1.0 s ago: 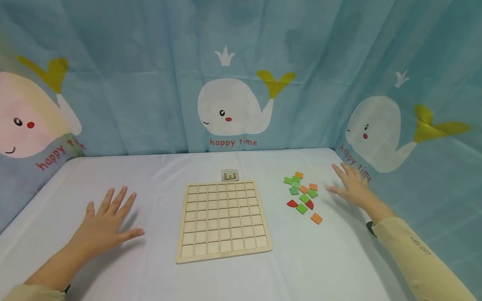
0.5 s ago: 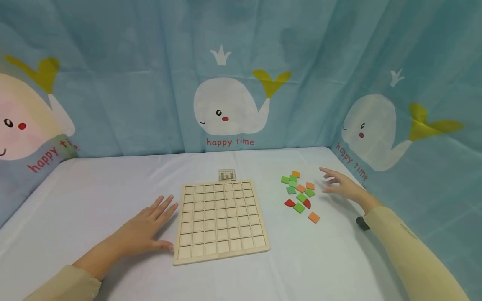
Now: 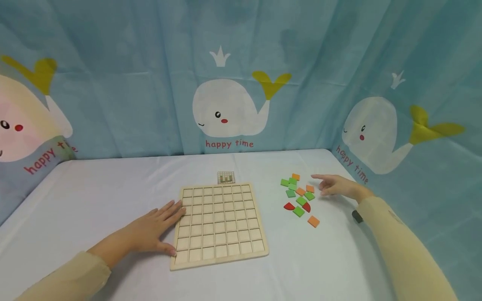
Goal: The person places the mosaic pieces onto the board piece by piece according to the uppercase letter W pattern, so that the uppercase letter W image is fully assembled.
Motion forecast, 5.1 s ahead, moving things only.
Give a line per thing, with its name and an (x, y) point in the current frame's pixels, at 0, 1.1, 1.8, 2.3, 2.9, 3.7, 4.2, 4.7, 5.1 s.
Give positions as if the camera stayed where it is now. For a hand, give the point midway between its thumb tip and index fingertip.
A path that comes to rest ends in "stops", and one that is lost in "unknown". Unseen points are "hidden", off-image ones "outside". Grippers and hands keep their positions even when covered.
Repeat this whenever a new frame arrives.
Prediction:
green square mosaic tile: (309, 196) (309, 196) (309, 196) (309, 189) (292, 185) (268, 189) (255, 196) (245, 200) (241, 203)
right hand: (313, 186) (305, 196) (306, 197) (305, 192) (289, 188) (265, 191) (251, 199) (240, 203) (236, 205)

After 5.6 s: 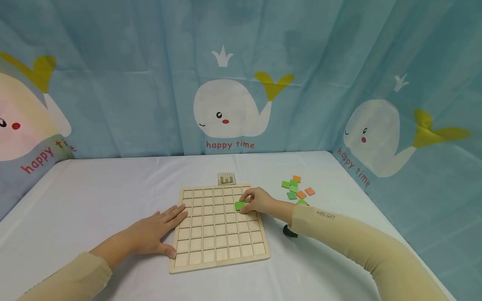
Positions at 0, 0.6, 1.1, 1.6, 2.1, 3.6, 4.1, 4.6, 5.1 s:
right hand: (234, 209) (242, 198) (266, 183) (286, 180) (300, 181) (309, 194) (308, 195) (308, 196) (302, 196)

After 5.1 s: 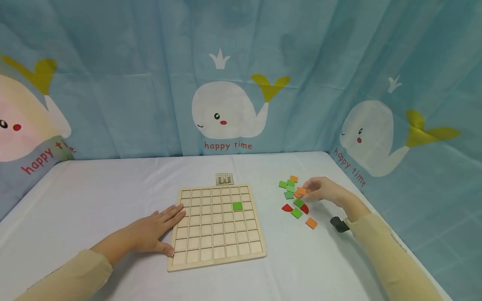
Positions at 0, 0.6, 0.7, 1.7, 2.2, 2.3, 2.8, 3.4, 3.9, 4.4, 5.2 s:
orange square mosaic tile: (301, 191) (288, 195) (286, 196) (268, 202) (260, 205) (259, 205) (250, 205) (244, 211) (240, 214) stops
right hand: (299, 195) (287, 199) (284, 199) (267, 207) (260, 209) (258, 209) (248, 210) (241, 215) (237, 218) (236, 219) (251, 206)

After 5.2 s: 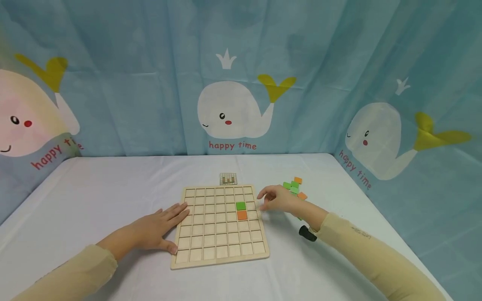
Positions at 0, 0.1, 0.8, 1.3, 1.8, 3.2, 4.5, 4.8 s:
green square mosaic tile: (302, 204) (302, 204) (302, 204) (302, 204) (302, 204) (303, 204) (302, 198) (296, 196)
right hand: (255, 206) (259, 203) (281, 193) (294, 197) (300, 203) (299, 205) (299, 200) (295, 197)

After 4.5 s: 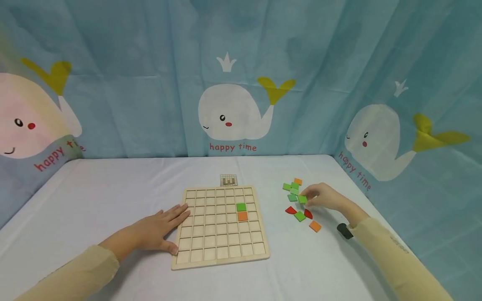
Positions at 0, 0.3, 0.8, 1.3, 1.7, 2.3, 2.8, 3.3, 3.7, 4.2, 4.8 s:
green square mosaic tile: (302, 199) (296, 197) (288, 195) (277, 199) (269, 203) (258, 215) (250, 222) (245, 225) stops
right hand: (299, 201) (295, 198) (286, 198) (274, 202) (266, 206) (255, 218) (246, 224) (241, 227) (240, 227) (241, 227) (260, 207)

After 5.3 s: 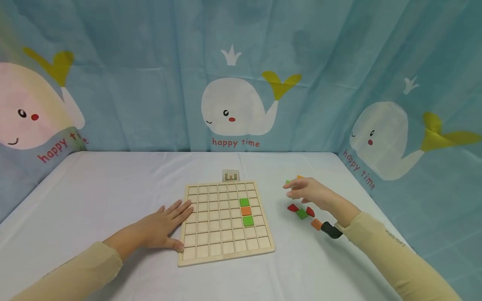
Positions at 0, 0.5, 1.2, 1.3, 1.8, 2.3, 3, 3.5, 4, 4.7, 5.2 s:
red quarter-circle mosaic tile: (292, 207) (292, 207) (292, 208) (292, 208) (293, 208) (292, 205) (284, 202) (279, 200) (270, 208) (262, 216) (257, 227)
right hand: (281, 192) (288, 203) (289, 208) (289, 208) (291, 211) (288, 206) (280, 201) (275, 198) (266, 206) (259, 215) (253, 224)

